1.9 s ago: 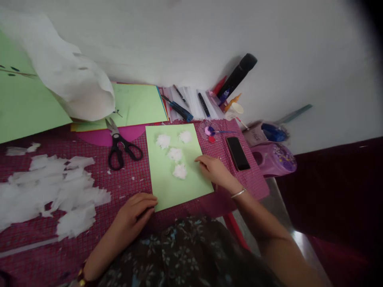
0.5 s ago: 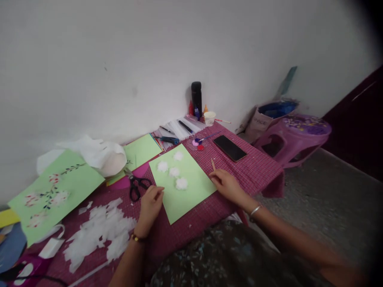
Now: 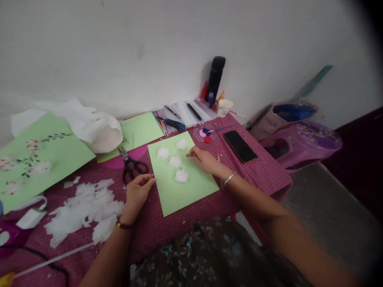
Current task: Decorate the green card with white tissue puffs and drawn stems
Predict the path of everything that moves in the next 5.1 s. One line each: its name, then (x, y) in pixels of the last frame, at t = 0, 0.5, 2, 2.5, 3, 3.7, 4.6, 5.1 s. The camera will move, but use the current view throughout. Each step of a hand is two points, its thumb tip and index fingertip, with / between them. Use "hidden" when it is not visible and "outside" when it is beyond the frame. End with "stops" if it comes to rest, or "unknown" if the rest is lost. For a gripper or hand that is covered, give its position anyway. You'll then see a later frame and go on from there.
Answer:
left hand: (155, 178)/(153, 176) (144, 174)/(142, 188) (154, 178)/(148, 181) (157, 186)/(160, 186) (159, 186)/(160, 190) (160, 187)/(160, 189) (160, 187)/(160, 186) (159, 187)/(162, 190)
right hand: (194, 158)/(188, 157) (192, 162)/(186, 163) (216, 171)/(211, 169) (201, 167)/(198, 163) (194, 163)/(190, 164) (193, 164)/(190, 165) (193, 166)/(189, 166) (181, 124)/(179, 125)

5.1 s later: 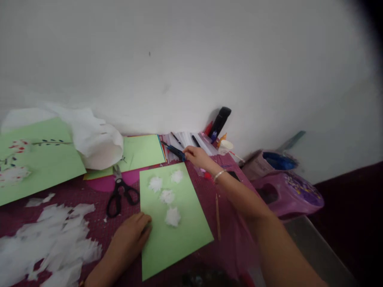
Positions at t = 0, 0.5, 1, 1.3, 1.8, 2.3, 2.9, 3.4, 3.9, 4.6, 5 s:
black patterned brush pen: (177, 140) (173, 135) (177, 219) (194, 227) (205, 213) (213, 192) (204, 207) (199, 211) (196, 219) (186, 234) (197, 226)
translucent gray pen cap: hidden hidden hidden (217, 223) (222, 203) (226, 189) (216, 199) (210, 203) (209, 209) (165, 218) (172, 235)
translucent brown pen cap: hidden hidden (160, 223) (173, 247) (187, 237) (171, 216) (178, 229) (179, 229) (176, 236) (204, 250) (213, 223)
right hand: (187, 156)/(184, 156) (171, 140)/(173, 139) (188, 228)/(192, 230) (214, 244)/(198, 234) (196, 227)/(200, 227) (201, 199)/(199, 199) (192, 213)/(191, 217) (184, 223)/(184, 228) (186, 220)/(189, 226) (188, 240)/(193, 255) (188, 238)/(181, 236)

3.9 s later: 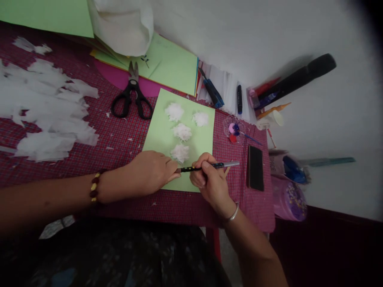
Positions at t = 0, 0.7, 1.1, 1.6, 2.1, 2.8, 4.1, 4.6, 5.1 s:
black patterned brush pen: (203, 167) (198, 174) (207, 173) (209, 180) (252, 160) (257, 182) (216, 134) (214, 136) (220, 134)
translucent gray pen cap: (232, 164) (177, 147) (175, 166) (180, 178) (166, 149) (165, 152) (159, 138) stops
translucent brown pen cap: (179, 170) (210, 197) (236, 180) (234, 183) (270, 181) hidden (219, 149) (223, 148) (232, 148)
wooden pencil: (227, 172) (227, 172) (227, 172) (227, 172) (227, 172) (245, 169) (241, 176) stops
left hand: (180, 175)/(167, 173) (172, 182)/(177, 177) (172, 168)/(162, 168) (180, 179)/(166, 178) (168, 152)/(155, 156) (168, 155)/(156, 158) (165, 141)/(149, 151) stops
right hand: (201, 160)/(200, 168) (196, 179)/(193, 194) (197, 177)/(187, 172) (199, 167)/(195, 184) (243, 152)/(225, 151) (243, 177)/(240, 170) (207, 136)/(204, 131) (207, 137)/(203, 136) (216, 138)/(215, 138)

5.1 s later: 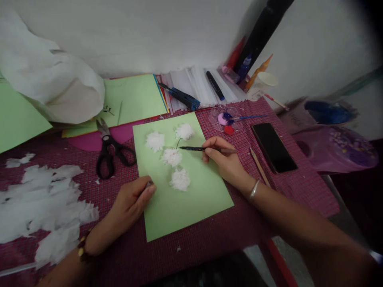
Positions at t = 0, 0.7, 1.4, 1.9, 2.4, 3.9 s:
black patterned brush pen: (203, 149) (199, 155) (200, 161) (205, 143) (202, 149) (211, 179)
translucent brown pen cap: (228, 151) (219, 150) (217, 150) (229, 148) (228, 146) (233, 165)
right hand: (205, 149)/(205, 149) (199, 151)/(200, 155) (199, 154)/(201, 160) (205, 143)/(204, 143) (206, 146)/(205, 148) (208, 176)/(210, 178)

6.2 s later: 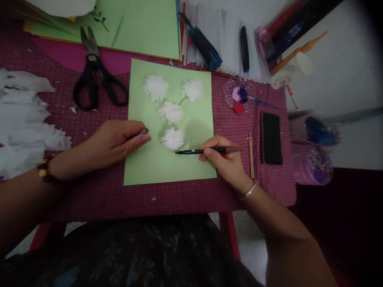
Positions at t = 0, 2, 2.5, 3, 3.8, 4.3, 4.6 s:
black patterned brush pen: (203, 151) (211, 157) (212, 157) (210, 157) (210, 158) (225, 140) (197, 137)
translucent brown pen cap: (233, 149) (234, 143) (236, 139) (232, 143) (232, 142) (262, 131) hidden
right hand: (203, 148)/(203, 151) (205, 150)/(210, 157) (206, 150)/(210, 157) (204, 153)/(209, 158) (204, 152)/(208, 154) (236, 122)/(227, 133) (206, 132)/(204, 129)

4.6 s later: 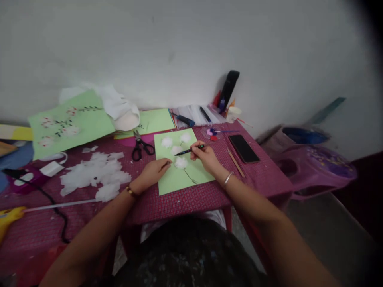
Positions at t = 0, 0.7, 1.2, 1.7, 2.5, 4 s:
black patterned brush pen: (190, 151) (184, 155) (185, 154) (185, 154) (185, 156) (186, 136)
translucent brown pen cap: hidden hidden hidden (203, 147) hidden (197, 131)
left hand: (169, 164)/(172, 163) (170, 164)/(171, 161) (173, 164)/(164, 171) (165, 167)/(165, 166) (170, 166)/(168, 166) (167, 167)/(169, 169)
right hand: (191, 146)/(192, 148) (185, 152)/(186, 153) (186, 151)/(186, 153) (188, 149)/(187, 152) (189, 149)/(186, 154) (187, 132)/(186, 136)

